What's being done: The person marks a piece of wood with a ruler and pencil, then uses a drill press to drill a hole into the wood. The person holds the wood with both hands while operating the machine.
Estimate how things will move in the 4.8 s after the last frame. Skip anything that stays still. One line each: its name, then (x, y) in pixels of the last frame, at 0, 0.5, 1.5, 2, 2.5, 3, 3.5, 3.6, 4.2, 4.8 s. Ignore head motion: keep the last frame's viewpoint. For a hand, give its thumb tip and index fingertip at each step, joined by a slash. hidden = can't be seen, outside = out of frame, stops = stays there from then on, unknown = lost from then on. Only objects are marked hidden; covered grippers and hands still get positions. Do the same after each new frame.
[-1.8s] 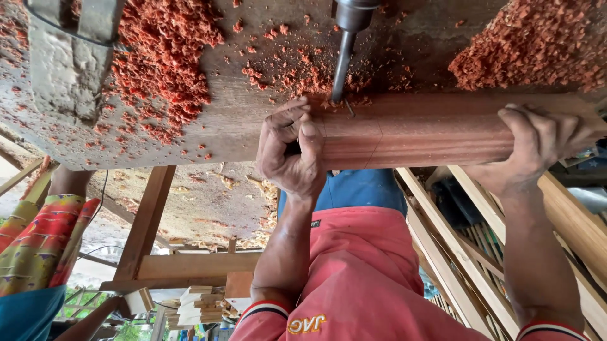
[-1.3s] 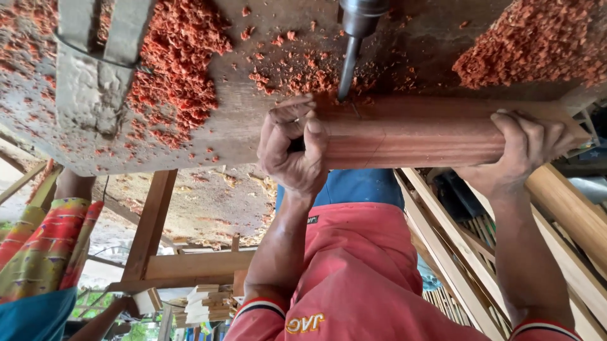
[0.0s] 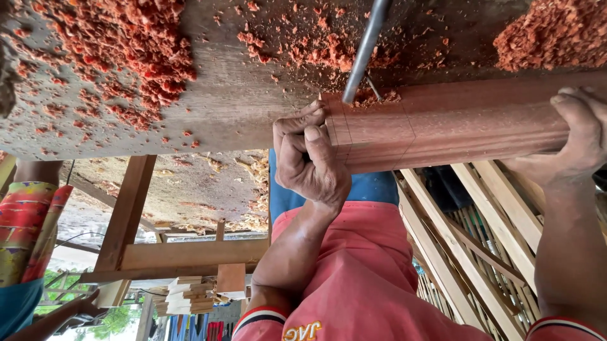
reddish wooden block: (465, 121) (464, 118) (461, 120) (468, 119) (493, 113) (493, 110) (496, 112) (491, 119) (475, 119) (478, 111)
left hand: (307, 128)/(328, 130) (309, 133)/(326, 136) (309, 131)/(324, 133) (309, 126)/(324, 135) (313, 118)/(324, 144) (302, 105)/(319, 138) (335, 108)/(343, 111) (329, 117)/(339, 128) (319, 127)/(330, 135) (320, 113)/(329, 128)
right hand: (489, 131)/(560, 100) (485, 140)/(555, 102) (493, 147)/(553, 103) (498, 139)/(553, 104) (485, 142)/(562, 96) (487, 144)/(561, 92) (497, 123)/(564, 92) (479, 137)/(561, 93) (483, 136)/(549, 102) (469, 139)/(551, 98)

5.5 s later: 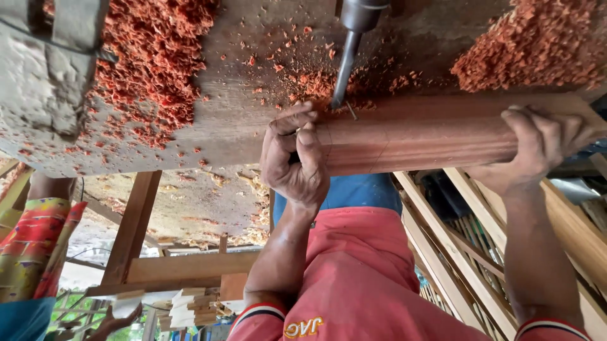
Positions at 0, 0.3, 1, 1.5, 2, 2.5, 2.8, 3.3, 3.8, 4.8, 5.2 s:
reddish wooden block: (446, 132) (439, 132) (435, 134) (435, 135) (431, 136) (423, 134) (423, 136) (439, 131) (414, 143) (407, 139) (408, 144)
left hand: (304, 133)/(311, 147) (303, 124)/(309, 138) (297, 132)/(307, 141) (290, 136)/(300, 150) (289, 137)/(297, 142) (273, 136)/(284, 141) (271, 131)/(280, 127) (307, 126)/(316, 137) (305, 136)/(298, 141) (288, 125)/(287, 125) (311, 125)/(308, 131)
right hand: (474, 142)/(505, 118) (456, 153)/(492, 123) (451, 141)/(482, 126) (439, 143)/(477, 127) (434, 154)/(468, 128) (419, 151)/(469, 125) (431, 146)/(470, 124) (469, 140)/(496, 121) (442, 155)/(478, 126) (441, 147)/(487, 117) (438, 157)/(491, 124)

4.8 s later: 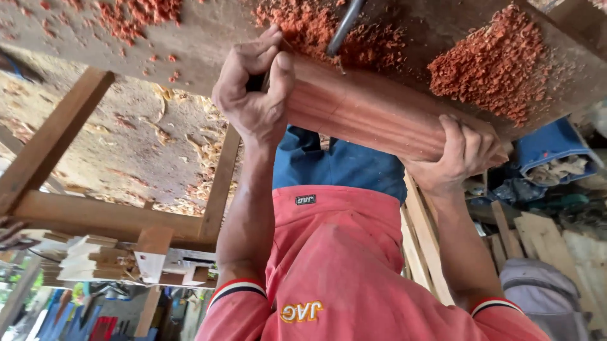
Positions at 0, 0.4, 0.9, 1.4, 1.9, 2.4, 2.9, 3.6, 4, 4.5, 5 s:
reddish wooden block: (379, 112) (378, 119) (371, 120) (372, 120) (373, 116) (387, 119) (370, 109) (389, 119) (363, 116) (380, 117) (367, 115)
left hand: (284, 52)/(280, 57) (304, 62)/(298, 70) (286, 69)/(282, 64) (268, 66)/(274, 85) (272, 57)/(266, 95) (287, 68)/(289, 91) (254, 54)/(254, 79) (291, 65)/(290, 90) (262, 57)/(262, 87) (285, 60)/(280, 95) (256, 52)/(259, 81)
right hand: (401, 136)/(443, 118) (395, 146)/(443, 126) (396, 146)/(434, 124) (383, 151)/(428, 122) (384, 140)/(431, 116) (397, 145)/(440, 119) (374, 137)/(423, 108) (400, 145)/(445, 119) (374, 144)/(424, 115) (395, 145)/(440, 118) (369, 151)/(422, 112)

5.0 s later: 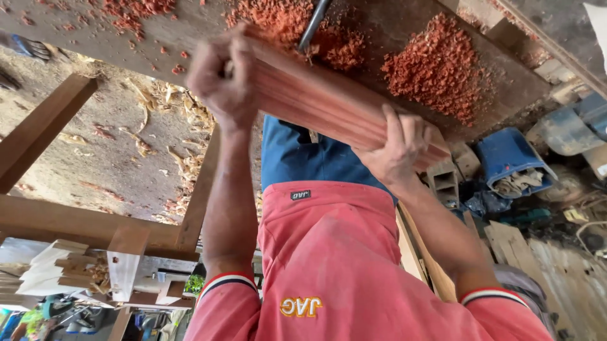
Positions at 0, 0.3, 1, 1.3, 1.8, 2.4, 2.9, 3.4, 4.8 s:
reddish wooden block: (337, 104) (340, 101) (337, 106) (358, 114) (341, 111) (372, 121) (337, 193) (302, 215) (213, 91)
left hand: (239, 40)/(241, 68) (235, 34)/(241, 64) (229, 36)/(229, 71) (262, 54)/(264, 84) (235, 38)/(233, 70) (283, 59)/(278, 82) (273, 210)/(251, 196) (288, 239)/(265, 186) (174, 95)/(192, 68)
right hand: (340, 142)/(385, 107) (348, 132)/(388, 104) (342, 134)/(381, 106) (359, 150)/(400, 116) (347, 137)/(385, 106) (369, 148)/(411, 115) (356, 215)/(362, 185) (310, 282)/(318, 233) (334, 125)/(336, 113)

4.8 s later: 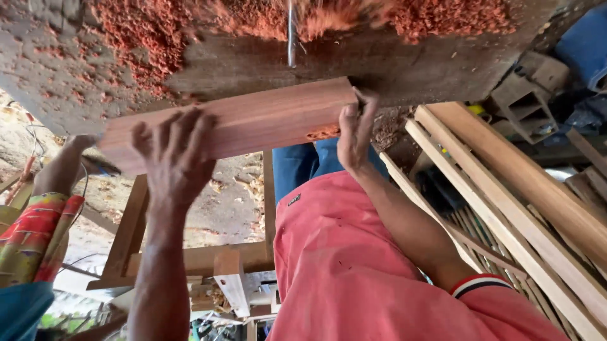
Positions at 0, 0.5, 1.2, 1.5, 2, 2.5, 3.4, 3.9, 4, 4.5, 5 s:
reddish wooden block: (232, 125) (189, 102) (202, 99) (199, 97) (194, 93) (201, 84) (194, 68) (202, 89) (205, 97) (215, 95) (217, 91)
left hand: (207, 141)/(209, 113) (151, 111)/(136, 84) (136, 112)/(115, 83) (145, 119)/(112, 83) (129, 105)/(108, 76) (113, 101)/(109, 71) (97, 69)/(101, 48) (145, 102)/(123, 75) (141, 100)/(127, 86) (169, 136)/(141, 88) (170, 124)/(138, 86)
right hand: (350, 108)/(350, 95) (322, 106)/(322, 89) (334, 101)/(322, 86) (330, 86)/(319, 88) (330, 86)/(318, 88) (333, 77)/(321, 88) (336, 63)/(326, 58) (337, 86)/(325, 79) (336, 94)/(323, 88) (338, 82)/(332, 80) (337, 80)/(331, 78)

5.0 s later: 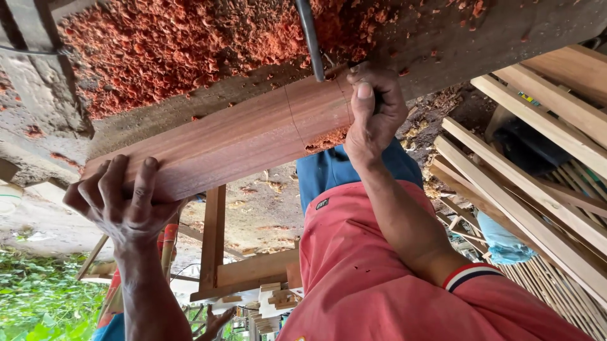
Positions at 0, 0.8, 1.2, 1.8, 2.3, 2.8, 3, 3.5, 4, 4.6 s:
reddish wooden block: (226, 140) (216, 136) (210, 127) (205, 121) (214, 132) (224, 142) (221, 138) (216, 134) (209, 127) (212, 132)
left hand: (193, 182)/(148, 157) (142, 165)/(145, 152) (140, 157)/(136, 148) (118, 162)/(124, 136) (142, 158)/(131, 141) (184, 193)/(149, 154) (146, 174)/(149, 155) (139, 167)/(143, 150) (150, 162)/(127, 145) (162, 168)/(134, 147)
right hand: (364, 87)/(355, 84) (363, 80)/(351, 77) (360, 73)/(352, 68) (360, 64)/(351, 61) (363, 71)/(356, 76) (362, 89)/(355, 84) (361, 85)/(354, 81) (358, 77)/(352, 73) (359, 68)/(352, 61) (362, 76)/(355, 72)

